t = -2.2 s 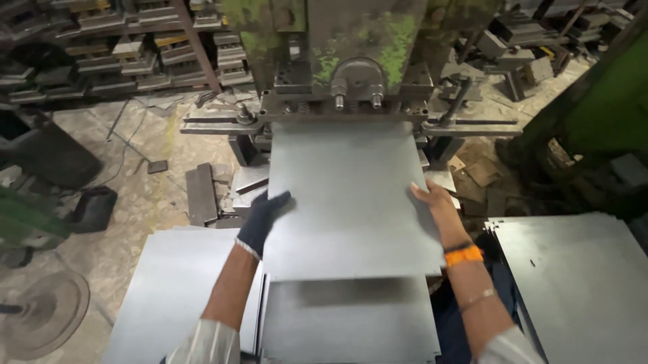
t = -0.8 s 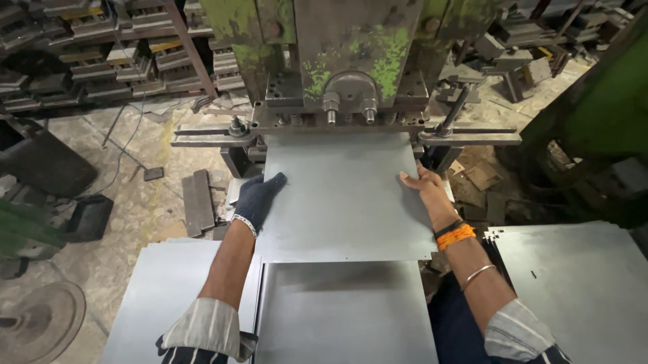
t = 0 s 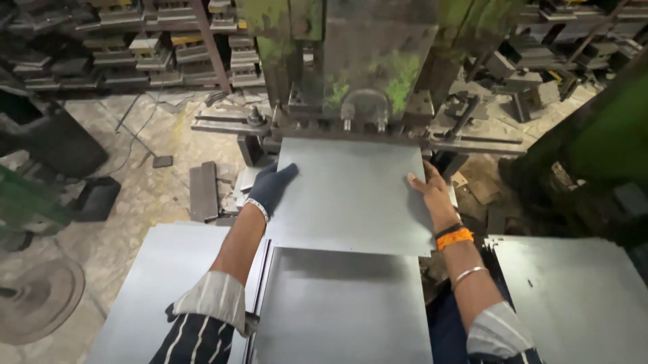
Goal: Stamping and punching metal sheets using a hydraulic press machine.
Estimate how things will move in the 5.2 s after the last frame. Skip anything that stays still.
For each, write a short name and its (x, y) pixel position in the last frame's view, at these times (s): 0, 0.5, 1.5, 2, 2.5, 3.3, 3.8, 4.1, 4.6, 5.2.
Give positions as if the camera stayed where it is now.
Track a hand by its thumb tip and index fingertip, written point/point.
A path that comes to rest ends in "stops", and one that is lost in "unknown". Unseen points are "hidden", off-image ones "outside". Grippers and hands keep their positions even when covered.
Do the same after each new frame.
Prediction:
grey metal sheet: (350, 190) (354, 276) (347, 265) stops
grey metal sheet: (172, 291) (172, 291) (172, 291) (173, 314) (155, 313) (154, 294) (269, 266) (351, 227) (357, 180) (357, 180)
left hand: (306, 163)/(294, 163) (287, 279)/(283, 253) (237, 249)/(234, 248) (146, 265)/(107, 287) (183, 267)/(150, 257) (78, 273)/(77, 297) (200, 267)/(191, 251) (294, 227)/(286, 213) (308, 159)/(298, 162) (309, 154)/(295, 159)
right hand: (409, 178)/(420, 163) (421, 290)/(431, 253) (302, 271)/(304, 247) (231, 285)/(231, 273) (234, 290)/(236, 279) (225, 272)/(218, 254) (351, 265)/(360, 242) (426, 225)/(426, 211) (425, 169)/(423, 165) (420, 165)/(420, 160)

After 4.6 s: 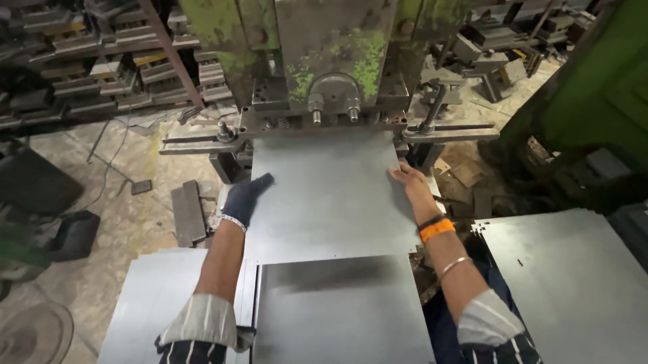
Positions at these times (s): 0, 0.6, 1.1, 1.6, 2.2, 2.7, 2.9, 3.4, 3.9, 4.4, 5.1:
grey metal sheet: (329, 192) (329, 192) (329, 192) (330, 196) (328, 226) (330, 290) (328, 304) stops
grey metal sheet: (172, 308) (172, 308) (172, 308) (172, 308) (172, 308) (172, 308) (172, 308) (166, 347) (136, 344) (199, 297) (328, 199)
left hand: (277, 177)/(268, 180) (277, 172)/(265, 177) (279, 173)/(264, 179) (274, 173)/(265, 176) (276, 216)/(261, 204) (245, 267)/(239, 253) (232, 261)/(225, 249) (140, 310)/(96, 322) (67, 327)/(52, 351) (122, 296)/(126, 299) (276, 192)/(261, 188)
right hand: (397, 172)/(396, 167) (392, 168)/(391, 163) (392, 168)/(392, 164) (385, 167)/(387, 165) (396, 214)/(399, 192) (403, 264)/(398, 247) (342, 262)/(330, 247) (223, 302)/(213, 299) (223, 303)/(214, 298) (281, 288)/(293, 257) (388, 190)/(391, 183)

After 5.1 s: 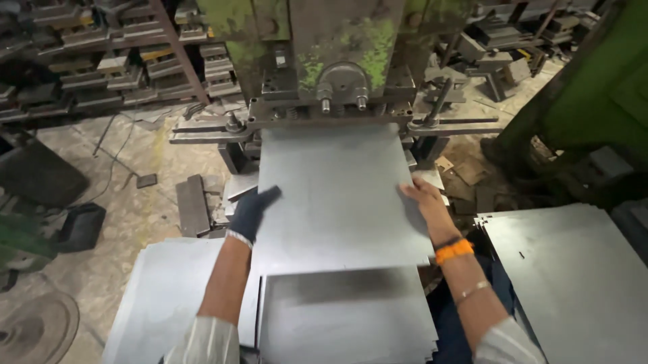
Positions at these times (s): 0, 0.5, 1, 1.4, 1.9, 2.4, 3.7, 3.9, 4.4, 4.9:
grey metal sheet: (339, 195) (338, 180) (333, 179) (332, 179) (328, 186) (334, 283) (285, 267) stops
grey metal sheet: (177, 301) (177, 301) (177, 301) (177, 301) (177, 301) (177, 301) (175, 336) (176, 334) (169, 335) (134, 326)
left hand: (286, 187)/(270, 183) (274, 171)/(266, 169) (277, 168)/(265, 167) (282, 164)/(272, 166) (284, 166)/(267, 170) (276, 274)/(260, 255) (132, 298)/(110, 318) (117, 303)/(101, 313) (138, 295)/(93, 308) (67, 296)/(59, 326)
right hand: (400, 187)/(403, 179) (392, 167)/(396, 162) (391, 166)/(391, 161) (391, 164)/(393, 159) (387, 164)/(393, 159) (408, 263)/(412, 239) (208, 282)/(212, 266) (208, 289)/(215, 273) (218, 318)/(217, 298) (201, 311)/(198, 288)

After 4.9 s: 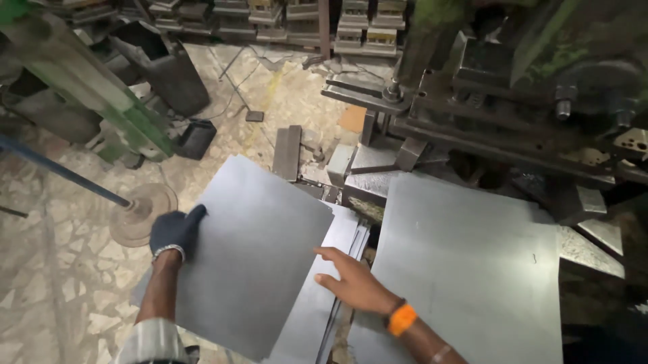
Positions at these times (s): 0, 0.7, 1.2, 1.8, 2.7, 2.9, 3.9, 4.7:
grey metal sheet: (243, 258) (491, 268) (518, 206) (541, 203) (534, 216) (532, 264) (528, 345) (528, 345)
grey metal sheet: (312, 298) (312, 298) (312, 298) (312, 298) (312, 298) (312, 298) (256, 274) (261, 249)
left hand: (202, 209)/(188, 232) (387, 243)/(388, 222) (442, 168)/(412, 162) (442, 161)/(419, 158) (447, 158)/(422, 153) (431, 213)/(397, 194) (281, 231)/(258, 210) (199, 193)/(194, 216)
right hand: (320, 278)/(317, 251) (565, 292)/(554, 274) (571, 216)/(570, 207) (588, 198)/(592, 199) (580, 203)/(585, 187) (580, 253)/(581, 234) (334, 251)/(330, 235) (364, 245)/(359, 236)

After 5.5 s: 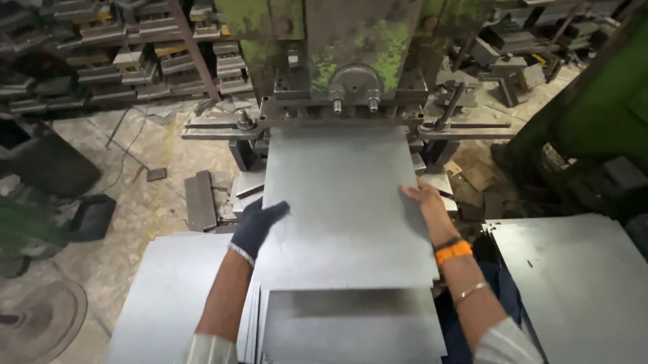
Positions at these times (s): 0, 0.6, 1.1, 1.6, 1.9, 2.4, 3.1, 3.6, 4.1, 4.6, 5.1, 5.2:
grey metal sheet: (344, 204) (346, 185) (343, 186) (344, 184) (345, 194) (347, 267) (335, 256) stops
grey metal sheet: (177, 298) (177, 298) (177, 298) (177, 298) (177, 298) (177, 298) (177, 298) (182, 321) (169, 332) (158, 319) (285, 243) (317, 232)
left hand: (290, 208)/(278, 200) (291, 171)/(281, 172) (286, 169)/(277, 171) (285, 168)/(275, 164) (294, 183)/(285, 178) (278, 270)/(273, 253) (211, 251)/(195, 242) (109, 289)/(98, 304) (119, 306)/(87, 330) (80, 291)/(78, 315) (195, 261)/(201, 242) (251, 254)/(256, 236)
right hand: (404, 191)/(406, 178) (399, 159)/(402, 157) (402, 161)/(406, 161) (398, 156)/(399, 157) (398, 174)/(403, 158) (405, 255)/(413, 231) (217, 259)/(212, 249) (220, 282)/(218, 272) (218, 290)/(215, 284) (226, 283)/(221, 274) (354, 244)/(370, 229) (387, 235)/(385, 221)

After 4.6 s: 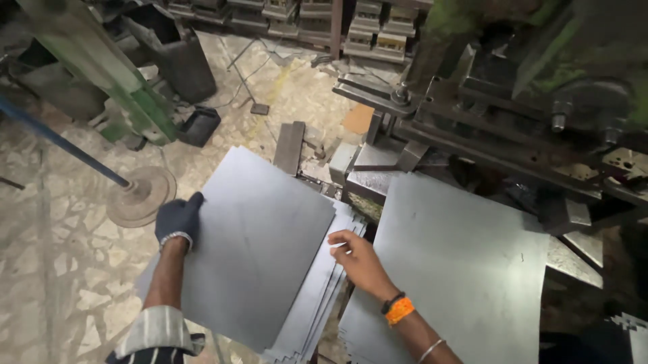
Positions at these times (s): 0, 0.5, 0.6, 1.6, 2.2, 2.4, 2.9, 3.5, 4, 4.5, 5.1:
grey metal sheet: (248, 248) (415, 243) (457, 249) (495, 197) (485, 199) (481, 203) (483, 221) (440, 269) (440, 269) (440, 269) hidden
grey metal sheet: (309, 293) (309, 293) (309, 293) (309, 293) (309, 293) (309, 293) (309, 293) (309, 293) (255, 249) (242, 224) (554, 263)
left hand: (201, 195)/(190, 213) (318, 220)/(323, 201) (376, 239)/(378, 220) (439, 156)/(421, 154) (433, 156)/(414, 154) (429, 158)/(411, 157) (431, 190)/(412, 172) (351, 195)/(356, 189) (241, 213)/(207, 208) (198, 190)/(187, 199) (367, 229)/(370, 206)
right hand: (333, 252)/(329, 240) (490, 280)/(505, 269) (537, 288)/(535, 270) (571, 204)/(571, 199) (567, 208)/(567, 207) (563, 208)/(563, 206) (562, 236)/(572, 217) (513, 248)/(529, 234) (311, 240)/(309, 224) (303, 229)/(324, 208) (544, 279)/(550, 255)

